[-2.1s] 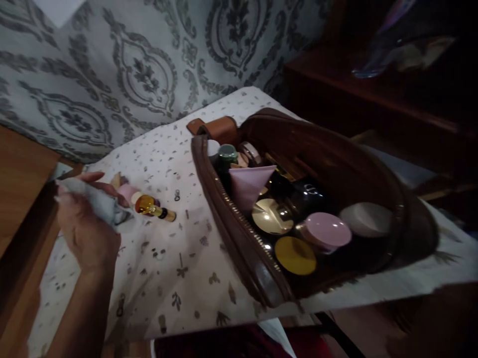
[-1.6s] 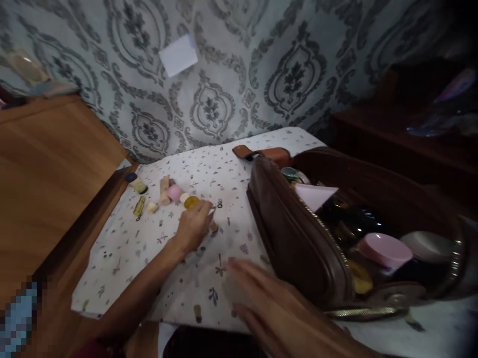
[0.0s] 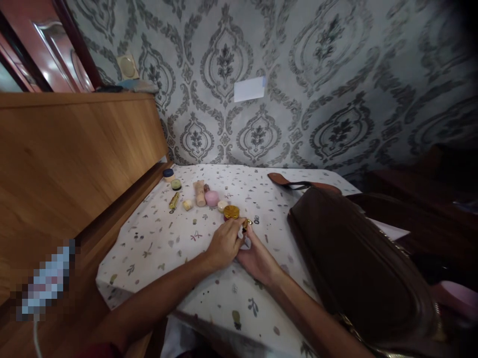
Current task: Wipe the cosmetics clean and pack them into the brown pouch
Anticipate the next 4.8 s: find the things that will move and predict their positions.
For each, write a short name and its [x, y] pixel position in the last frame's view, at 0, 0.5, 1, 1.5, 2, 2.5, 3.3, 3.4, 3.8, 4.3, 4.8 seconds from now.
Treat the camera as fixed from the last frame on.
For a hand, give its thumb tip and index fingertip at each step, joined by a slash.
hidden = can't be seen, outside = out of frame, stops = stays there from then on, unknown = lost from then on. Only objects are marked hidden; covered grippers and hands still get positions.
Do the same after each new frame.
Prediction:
white wipe: [241, 235] [241, 243] [234, 230] [243, 237] [229, 228] [234, 246] [229, 232] [230, 234] [232, 244] [221, 233] [224, 233]
gold and black cosmetic tube: [245, 227] [242, 227] [241, 233] [245, 225] [237, 227] [231, 228] [239, 226] [242, 226] [243, 227] [239, 229] [241, 232]
left hand: [242, 233]/[247, 219] [241, 231]/[243, 227] [230, 217]/[234, 220] [245, 231]/[242, 223] [227, 213]/[231, 223] [242, 234]/[229, 207] [231, 217]/[228, 221] [232, 217]/[227, 225] [239, 221]/[231, 236] [232, 216]/[234, 214] [233, 216]/[228, 226]
right hand: [247, 222]/[228, 219] [241, 223]/[231, 227] [244, 223]/[239, 224] [249, 221]/[247, 223] [242, 226]/[243, 232] [233, 234]/[240, 239] [242, 228]/[244, 232] [242, 228]/[245, 229] [248, 222]/[246, 223] [241, 225]/[236, 226] [235, 233]/[232, 228]

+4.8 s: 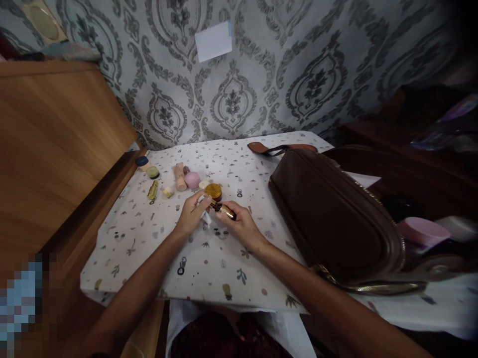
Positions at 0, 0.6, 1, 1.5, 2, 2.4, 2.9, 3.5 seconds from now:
white wipe: [205, 215] [209, 214] [209, 214] [208, 213] [207, 213] [208, 215] [209, 215] [286, 237]
gold and black cosmetic tube: [223, 210] [224, 208] [225, 208] [224, 206] [226, 206] [226, 208] [226, 207] [432, 186]
left hand: [212, 196]/[209, 206] [212, 196]/[209, 205] [213, 197]/[211, 202] [214, 197]/[210, 202] [215, 199]/[211, 201] [215, 200]/[212, 205] [215, 201]/[210, 204] [292, 221]/[311, 212]
right hand: [216, 213]/[214, 208] [217, 212]/[214, 203] [218, 211]/[218, 202] [220, 210]/[223, 207] [221, 208]/[225, 206] [219, 210]/[221, 208] [219, 209]/[221, 208] outside

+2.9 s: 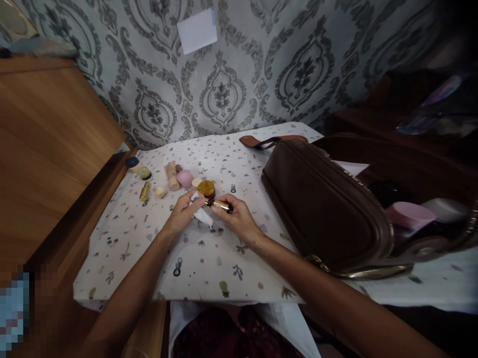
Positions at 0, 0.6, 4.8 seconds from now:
white wipe: [202, 213] [276, 231] [319, 247]
gold and black cosmetic tube: [218, 204] [415, 170] hidden
left hand: [206, 198]/[202, 201] [281, 215]/[300, 204] [298, 234]/[341, 218]
right hand: [211, 207]/[213, 205] [464, 175]/[461, 159] [412, 238]/[401, 253]

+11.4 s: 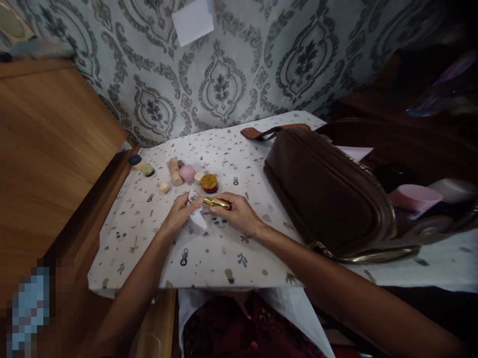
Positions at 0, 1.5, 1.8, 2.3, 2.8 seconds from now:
white wipe: [197, 215] [197, 198] [218, 208] [220, 212] [206, 216]
left hand: [203, 198]/[202, 202] [192, 188]/[205, 186] [214, 197]/[219, 188] [216, 203]/[213, 211] [210, 192]/[213, 208]
right hand: [210, 208]/[209, 204] [208, 206]/[207, 199] [212, 202]/[214, 197] [212, 199]/[216, 198] [227, 200]/[229, 197]

